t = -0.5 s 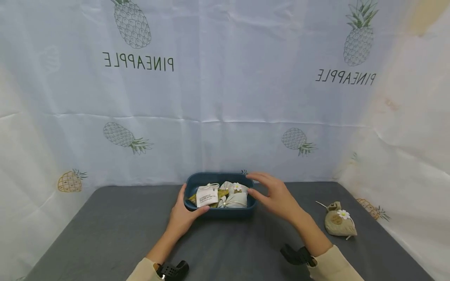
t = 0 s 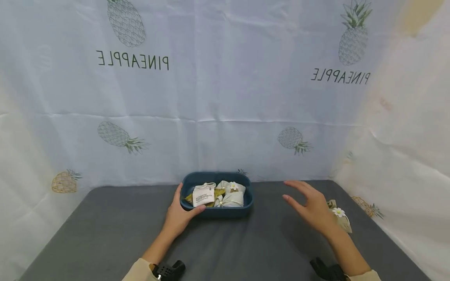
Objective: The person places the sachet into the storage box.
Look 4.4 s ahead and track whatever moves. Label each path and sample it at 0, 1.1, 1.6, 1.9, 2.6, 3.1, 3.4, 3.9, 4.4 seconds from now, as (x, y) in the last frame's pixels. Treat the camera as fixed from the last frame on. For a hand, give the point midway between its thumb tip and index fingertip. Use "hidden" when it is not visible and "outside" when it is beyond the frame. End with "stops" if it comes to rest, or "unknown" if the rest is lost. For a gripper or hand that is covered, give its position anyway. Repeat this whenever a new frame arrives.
tan burlap sachet with white flower: (340, 220) (340, 220) (333, 218) (333, 218) (334, 214) (310, 202) (291, 193) (251, 178) (221, 172)
right hand: (286, 192) (319, 210) (321, 217) (324, 218) (326, 214) (304, 203) (284, 195) (242, 181) (213, 176)

